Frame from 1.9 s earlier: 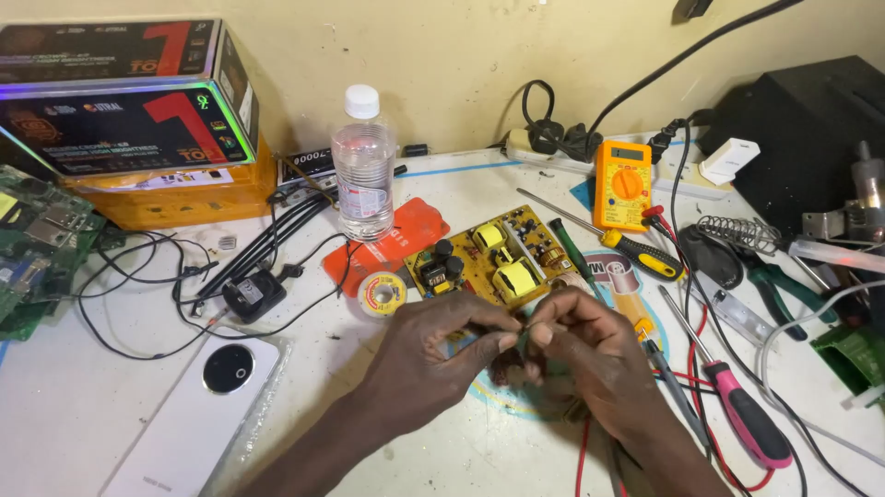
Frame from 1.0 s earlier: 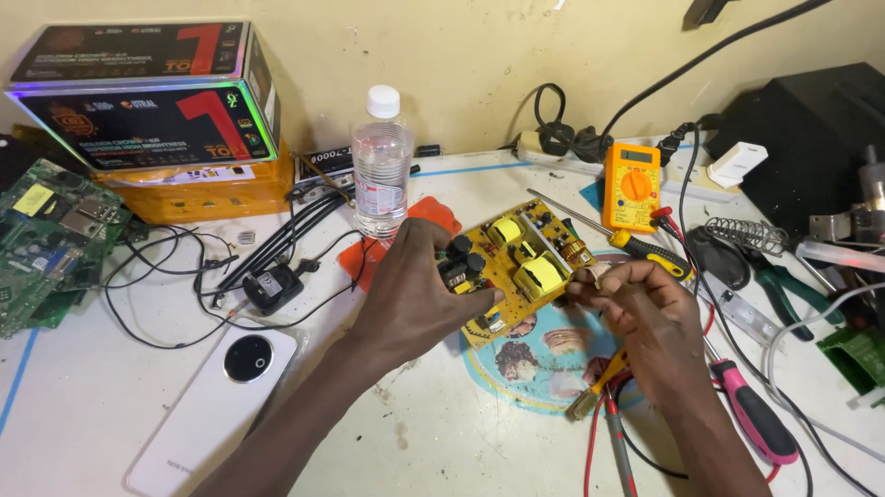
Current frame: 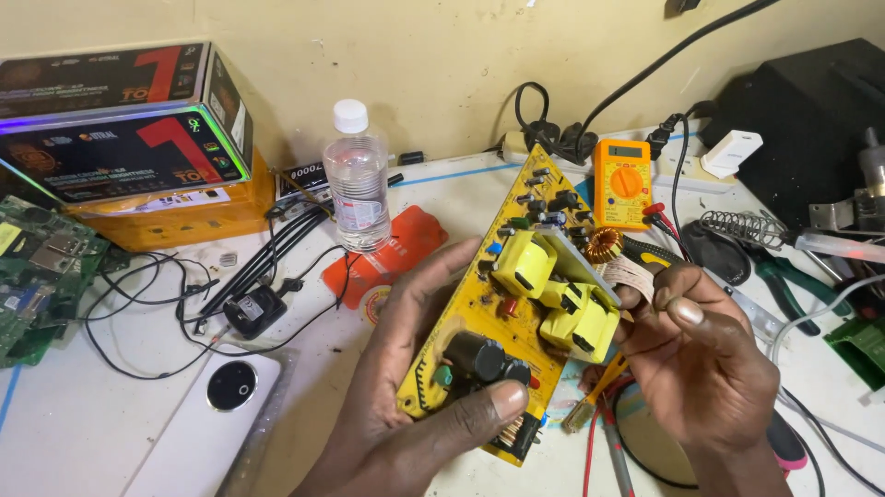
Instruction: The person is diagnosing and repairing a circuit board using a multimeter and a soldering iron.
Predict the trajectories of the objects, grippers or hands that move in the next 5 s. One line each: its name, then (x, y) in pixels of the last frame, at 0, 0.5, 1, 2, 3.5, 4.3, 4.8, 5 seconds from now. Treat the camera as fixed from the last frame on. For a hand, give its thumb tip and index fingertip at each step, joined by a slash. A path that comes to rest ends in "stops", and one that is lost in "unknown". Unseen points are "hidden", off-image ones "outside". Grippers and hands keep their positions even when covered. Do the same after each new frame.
yellow power supply circuit board: (509, 304) (529, 299) (533, 293) (551, 270) (497, 320) (489, 316) stops
left hand: (514, 392)/(487, 246) (525, 396)/(490, 245) (514, 376)/(484, 238) (430, 316)/(492, 248) (414, 314)/(508, 304) (419, 303)/(505, 295) (415, 299)/(491, 288) (420, 301)/(496, 290)
right hand: (683, 312)/(668, 301) (711, 324)/(693, 315) (710, 324)/(694, 312) (707, 322)/(686, 313) (633, 313)/(625, 307) (615, 306)/(610, 304) (633, 305)/(632, 300) (640, 307)/(639, 300)

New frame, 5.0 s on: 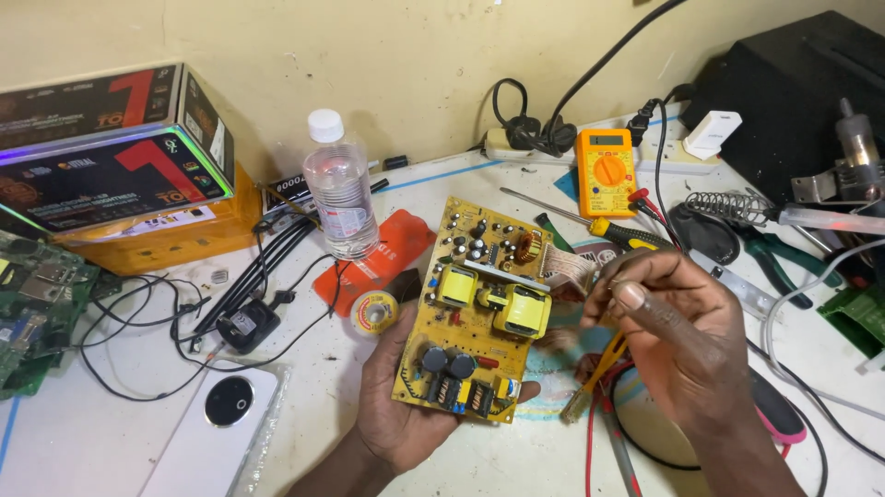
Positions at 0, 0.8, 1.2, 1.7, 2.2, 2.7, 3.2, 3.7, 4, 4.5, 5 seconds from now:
yellow power supply circuit board: (473, 311) (482, 319) (486, 318) (499, 324) (504, 342) (510, 348) (514, 330) stops
left hand: (408, 304)/(485, 288) (432, 322)/(495, 310) (435, 320)/(491, 305) (445, 324)/(496, 311) (471, 339)/(497, 323) (477, 350)/(452, 289) stops
right hand: (625, 294)/(625, 287) (537, 326)/(536, 323) (549, 315)/(549, 315) (582, 300)/(572, 284) (545, 318)/(537, 309) (561, 302)/(553, 295) (603, 303)/(600, 291) (615, 316)/(613, 302) (613, 314)/(612, 300) (623, 302)/(616, 294) (626, 301)/(620, 291)

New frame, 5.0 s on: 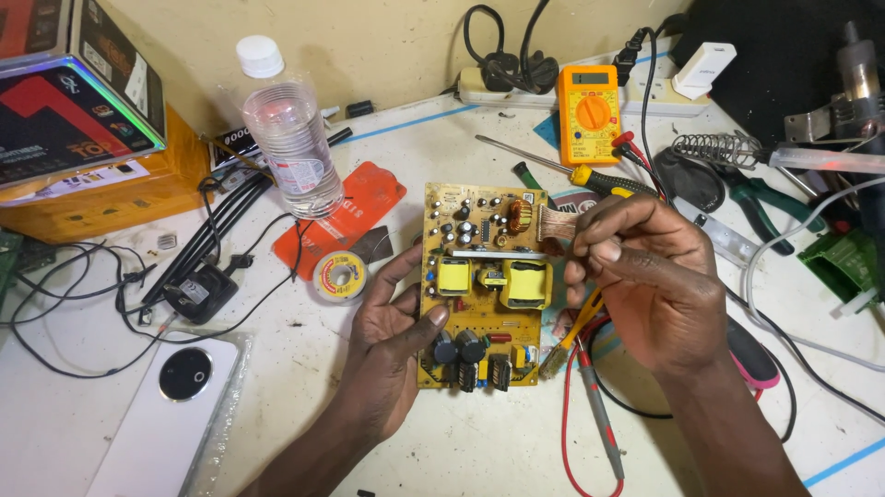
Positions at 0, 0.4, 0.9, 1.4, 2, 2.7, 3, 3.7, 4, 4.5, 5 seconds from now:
yellow power supply circuit board: (483, 289) (482, 287) (478, 286) (474, 287) (463, 287) (450, 287) (447, 290) (457, 288) (461, 298) (468, 305) (465, 305)
left hand: (445, 312)/(424, 246) (444, 312)/(423, 245) (441, 309)/(419, 247) (442, 307)/(419, 244) (444, 322)/(406, 251) (443, 324)/(409, 252) (445, 328)/(406, 256) (438, 320)/(406, 248) (440, 312)/(428, 244) (423, 305)/(425, 300) (439, 301)/(450, 277)
right hand: (603, 253)/(596, 243) (600, 252)/(594, 242) (586, 256)/(587, 244) (533, 269)/(544, 247) (523, 280)/(507, 275) (479, 301)/(469, 291) (473, 300)/(465, 292) (528, 260)/(523, 239) (535, 255)/(529, 240) (523, 269)/(519, 247) (505, 288)/(508, 271)

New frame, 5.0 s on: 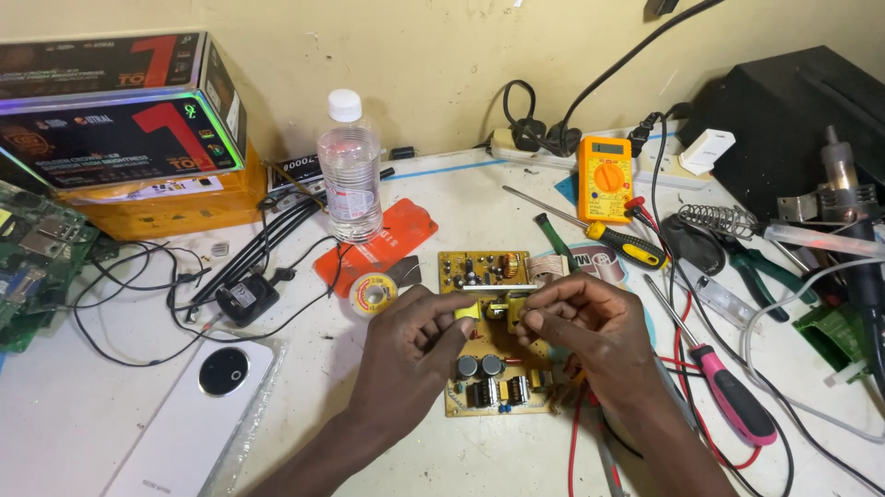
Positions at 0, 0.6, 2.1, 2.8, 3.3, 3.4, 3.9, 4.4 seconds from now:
left hand: (470, 324)/(481, 304) (491, 344)/(490, 347) (475, 337)/(476, 334) (490, 329)/(486, 318) (487, 328)/(484, 322) (487, 331)/(484, 322) (476, 319)/(479, 311) (475, 319)/(476, 307)
right hand: (528, 319)/(532, 305) (496, 346)/(501, 342) (549, 317)/(548, 302) (493, 344)/(495, 329) (498, 334)/(495, 332) (500, 332)/(497, 334) (572, 293)/(574, 296) (586, 292)/(584, 293)

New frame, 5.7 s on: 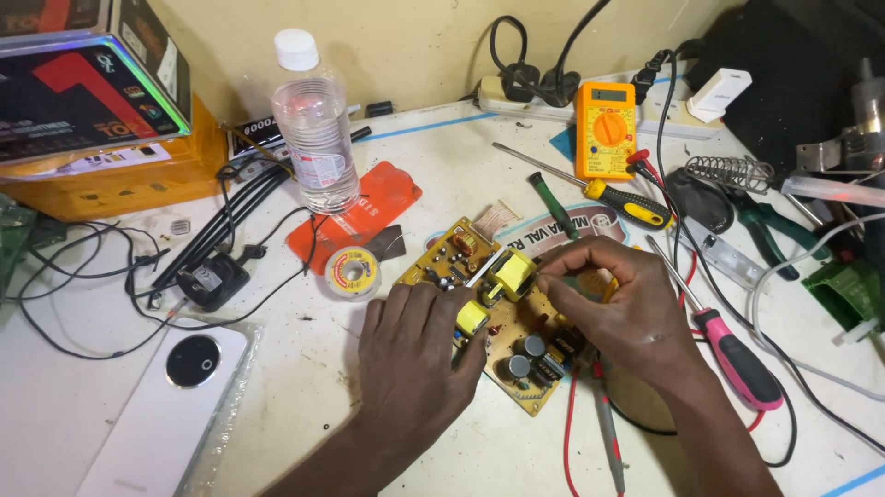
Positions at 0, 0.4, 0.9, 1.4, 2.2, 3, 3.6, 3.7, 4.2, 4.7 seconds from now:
left hand: (483, 325)/(470, 289) (492, 315)/(491, 299) (488, 318)/(485, 316) (479, 312)/(478, 311) (478, 318)/(477, 316) (481, 312)/(479, 317) (487, 318)/(485, 313) (485, 315)/(482, 308) (478, 312)/(478, 309) (484, 312)/(480, 301)
right hand: (540, 283)/(539, 281) (515, 309)/(514, 313) (504, 325)/(513, 323) (491, 315)/(490, 305) (500, 314)/(496, 308) (500, 311)/(495, 308) (498, 312)/(504, 305) (498, 311)/(503, 305) (489, 306)/(498, 307) (495, 303)/(502, 300)

